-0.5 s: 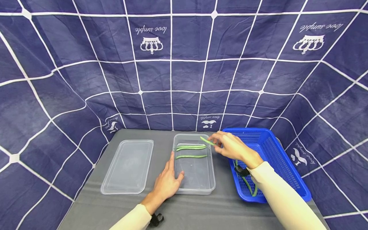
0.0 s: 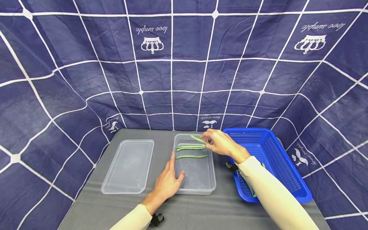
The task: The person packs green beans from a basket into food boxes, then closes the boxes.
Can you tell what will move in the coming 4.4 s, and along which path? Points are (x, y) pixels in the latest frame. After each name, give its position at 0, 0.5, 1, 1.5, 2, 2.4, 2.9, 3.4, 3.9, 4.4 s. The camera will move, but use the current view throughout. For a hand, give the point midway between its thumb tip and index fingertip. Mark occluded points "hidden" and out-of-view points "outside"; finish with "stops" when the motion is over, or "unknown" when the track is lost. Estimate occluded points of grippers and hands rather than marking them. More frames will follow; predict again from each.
green bean: (202, 141) (195, 140) (190, 141) (189, 143) (192, 153) stops
right hand: (201, 142) (193, 141) (187, 142) (185, 144) (186, 145) (190, 144) (199, 145) (212, 147) (224, 149) (233, 154)

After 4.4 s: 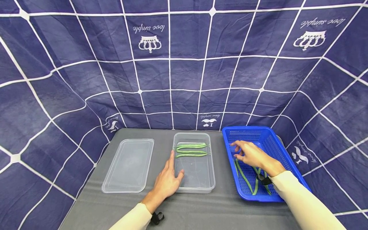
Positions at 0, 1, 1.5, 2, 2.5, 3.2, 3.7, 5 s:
green bean: (243, 176) (244, 177) (245, 176) (246, 170) (246, 163) (239, 153) (228, 151) (206, 148)
right hand: (232, 153) (237, 172) (240, 170) (242, 166) (242, 163) (236, 154) (225, 152) (203, 150)

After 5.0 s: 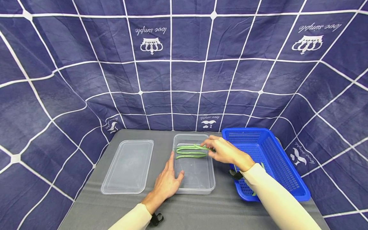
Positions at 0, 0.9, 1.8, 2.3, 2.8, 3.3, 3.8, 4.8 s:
green bean: (206, 149) (193, 150) (189, 153) (191, 166) stops
right hand: (204, 150) (189, 151) (184, 155) (185, 156) (188, 155) (193, 155) (203, 153) (227, 150)

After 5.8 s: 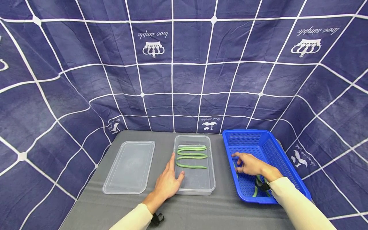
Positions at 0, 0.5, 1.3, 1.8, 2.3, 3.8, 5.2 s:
green bean: (237, 173) (237, 172) (240, 174) (242, 165) (238, 156) (203, 150) (190, 156)
right hand: (233, 166) (234, 170) (237, 168) (240, 162) (236, 153) (200, 152) (187, 160)

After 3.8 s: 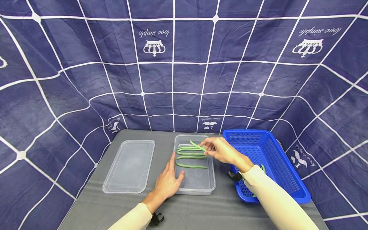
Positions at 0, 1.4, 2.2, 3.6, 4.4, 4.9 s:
green bean: (204, 149) (190, 156) (192, 163) stops
right hand: (200, 152) (188, 159) (191, 160) (219, 155) (241, 160) (251, 171)

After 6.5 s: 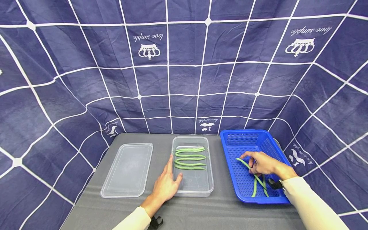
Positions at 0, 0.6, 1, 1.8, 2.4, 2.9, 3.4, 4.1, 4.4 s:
long green bean: (254, 172) (248, 166) (241, 164) (222, 163) (205, 162) (196, 162) (192, 164) (190, 167) (190, 168)
right hand: (246, 169) (239, 162) (233, 160) (213, 160) (198, 160) (188, 161) (184, 164) (183, 170) (183, 171)

